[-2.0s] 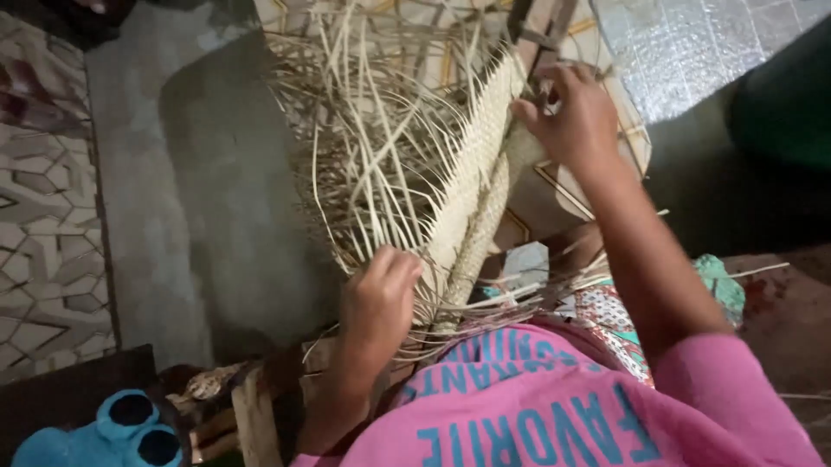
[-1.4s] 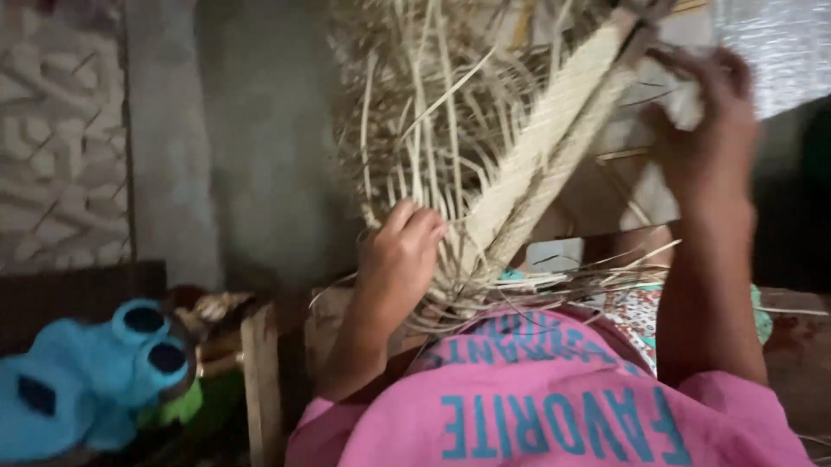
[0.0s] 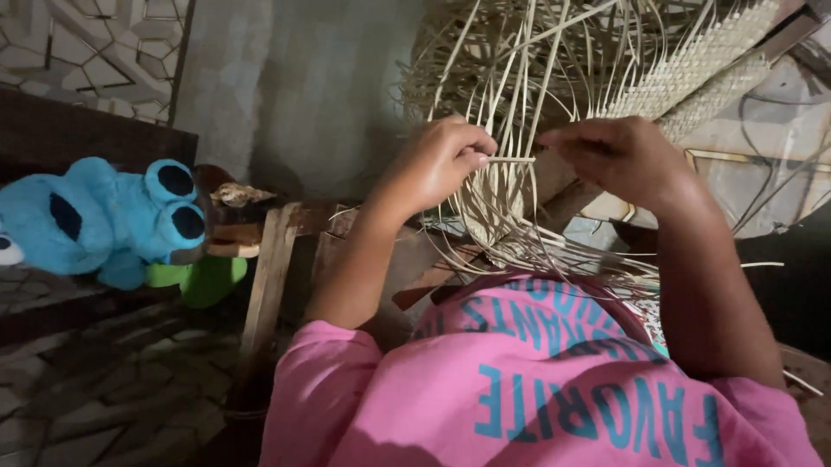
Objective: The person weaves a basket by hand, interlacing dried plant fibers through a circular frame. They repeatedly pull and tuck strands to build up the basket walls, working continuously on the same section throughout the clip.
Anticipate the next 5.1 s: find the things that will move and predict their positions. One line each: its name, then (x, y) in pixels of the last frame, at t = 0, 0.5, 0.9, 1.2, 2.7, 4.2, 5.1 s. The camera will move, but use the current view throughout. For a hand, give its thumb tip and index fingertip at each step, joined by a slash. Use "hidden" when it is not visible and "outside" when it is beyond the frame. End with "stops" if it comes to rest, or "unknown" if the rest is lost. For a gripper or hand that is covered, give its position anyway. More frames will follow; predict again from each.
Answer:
woven straw piece with loose fibers: (623, 117) (624, 116) (617, 134) (631, 137) (618, 155) (644, 129) (638, 135)
left hand: (485, 157)/(495, 152) (494, 164)/(494, 159) (499, 176)/(500, 185) (529, 205)/(525, 215) (526, 204)/(525, 215) (535, 200)/(537, 188) (531, 189)/(528, 192)
right hand: (566, 151)/(545, 145) (576, 177)/(558, 157) (578, 198)/(576, 194) (562, 191)/(561, 188) (530, 234)/(530, 248) (526, 228)/(536, 206) (534, 225)/(543, 221)

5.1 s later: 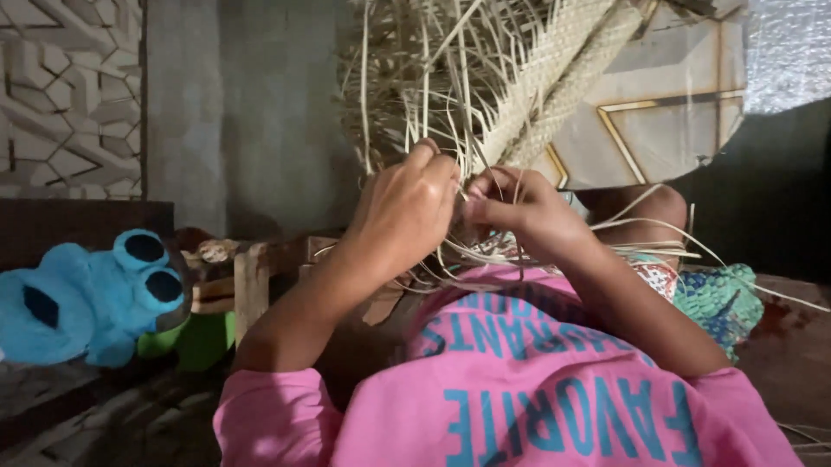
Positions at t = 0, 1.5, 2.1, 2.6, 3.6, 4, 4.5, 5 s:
woven straw piece with loose fibers: (530, 106) (510, 134) (518, 126) (525, 111) (523, 112) (526, 113) (531, 101) (522, 112)
left hand: (447, 179)/(449, 183) (463, 181)/(448, 182) (458, 177)/(457, 188) (453, 181)/(447, 184) (460, 174)/(455, 186) (452, 170)/(447, 177) (460, 175)/(447, 177) (468, 168)/(455, 174)
right hand: (460, 213)/(469, 208) (508, 219)/(517, 208) (465, 223)/(479, 216) (487, 150)/(489, 156) (483, 181)/(522, 184) (475, 212)/(478, 214) (484, 149)/(482, 139) (482, 235)/(484, 213)

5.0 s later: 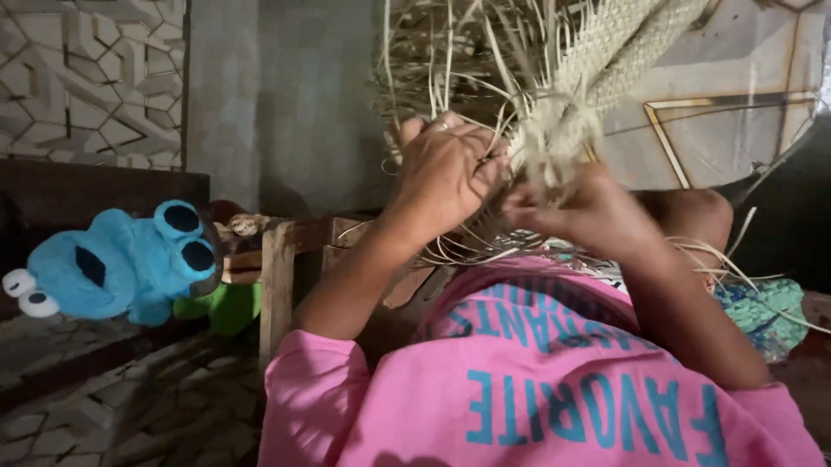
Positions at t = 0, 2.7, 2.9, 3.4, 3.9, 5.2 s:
woven straw piece with loose fibers: (561, 101) (567, 109) (564, 105) (560, 111) (556, 117) (524, 146)
left hand: (498, 158)/(484, 163) (482, 145)/(497, 168) (492, 161)/(494, 161) unknown
right hand: (507, 229)/(511, 206) (707, 309)/(663, 290) (680, 299)/(659, 288) (590, 264)/(603, 220) (724, 280)/(729, 228) (497, 107)/(496, 100)

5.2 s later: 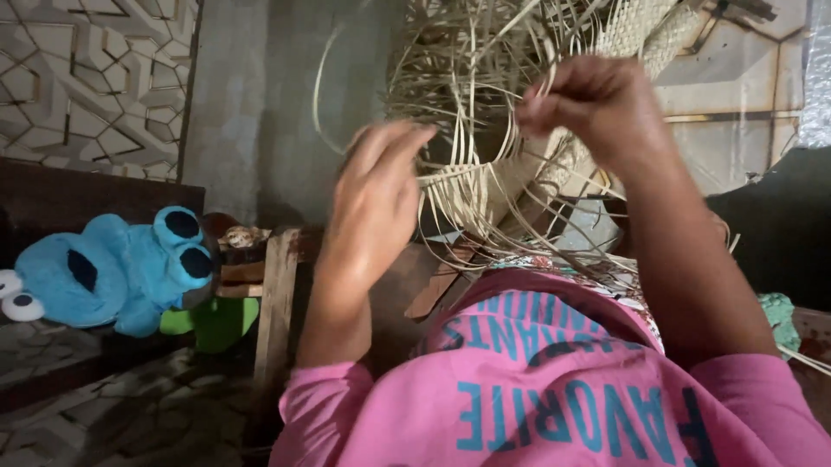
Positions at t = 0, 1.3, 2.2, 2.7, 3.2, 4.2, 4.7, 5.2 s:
woven straw piece with loose fibers: (558, 140) (588, 80) (591, 74) (589, 76) (576, 117) (577, 76) (569, 79) (558, 111)
left hand: (404, 170)/(431, 137) (493, 130)/(485, 122) (488, 142)/(479, 138) (508, 170)/(530, 153) (313, 210)/(306, 191) (500, 160)/(509, 163) (457, 156)/(464, 150) (471, 143)/(470, 128)
right hand: (531, 105)/(530, 100) (537, 141)/(531, 130) (531, 145)/(518, 141) (534, 136)/(533, 135) (782, 80)/(782, 78) (523, 147)/(516, 136) (513, 141)/(505, 130) (525, 86)/(516, 66)

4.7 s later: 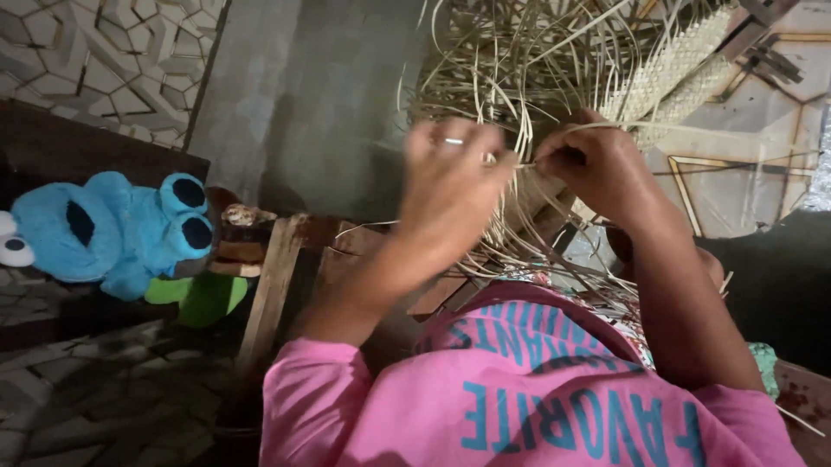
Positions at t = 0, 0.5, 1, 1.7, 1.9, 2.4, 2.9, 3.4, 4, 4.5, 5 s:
woven straw piece with loose fibers: (610, 114) (594, 142) (601, 137) (624, 145) (623, 145) (601, 154) (631, 137) (608, 154) (614, 140) (611, 140) (617, 140)
left hand: (492, 170)/(501, 165) (504, 159)/(506, 145) (514, 169)/(504, 174) (523, 184)/(513, 202) (526, 190)/(513, 203) (524, 191)/(523, 205) (543, 191)/(539, 203) (525, 184)/(516, 194) (527, 195)/(526, 204) (511, 198)/(510, 212) (517, 200)/(513, 202)
right hand: (543, 164)/(537, 152) (566, 114)/(558, 93) (618, 63)/(614, 66) (562, 139)/(577, 157) (555, 142)/(580, 162) (602, 107)/(606, 124) unknown

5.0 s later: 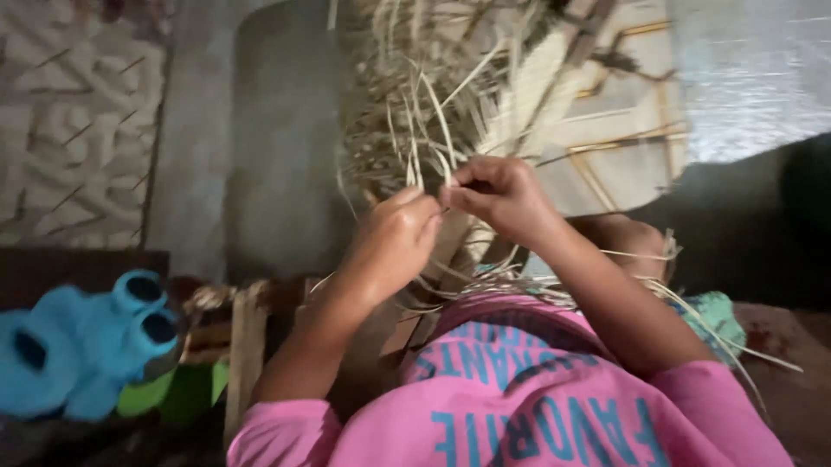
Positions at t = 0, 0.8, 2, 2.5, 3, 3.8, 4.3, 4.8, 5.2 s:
left hand: (437, 217)/(436, 218) (434, 233)/(429, 231) (442, 221)/(445, 222) (448, 218)/(449, 217) (423, 208)/(432, 218) (437, 212)/(441, 203) (452, 215)/(455, 208) stops
right hand: (446, 202)/(447, 193) (457, 183)/(462, 185) (458, 210)/(463, 198) (511, 261)/(526, 253) (458, 241)/(462, 242) (534, 172)/(544, 158) (468, 197)/(477, 189) (449, 217)/(456, 198) (461, 256)/(465, 242)

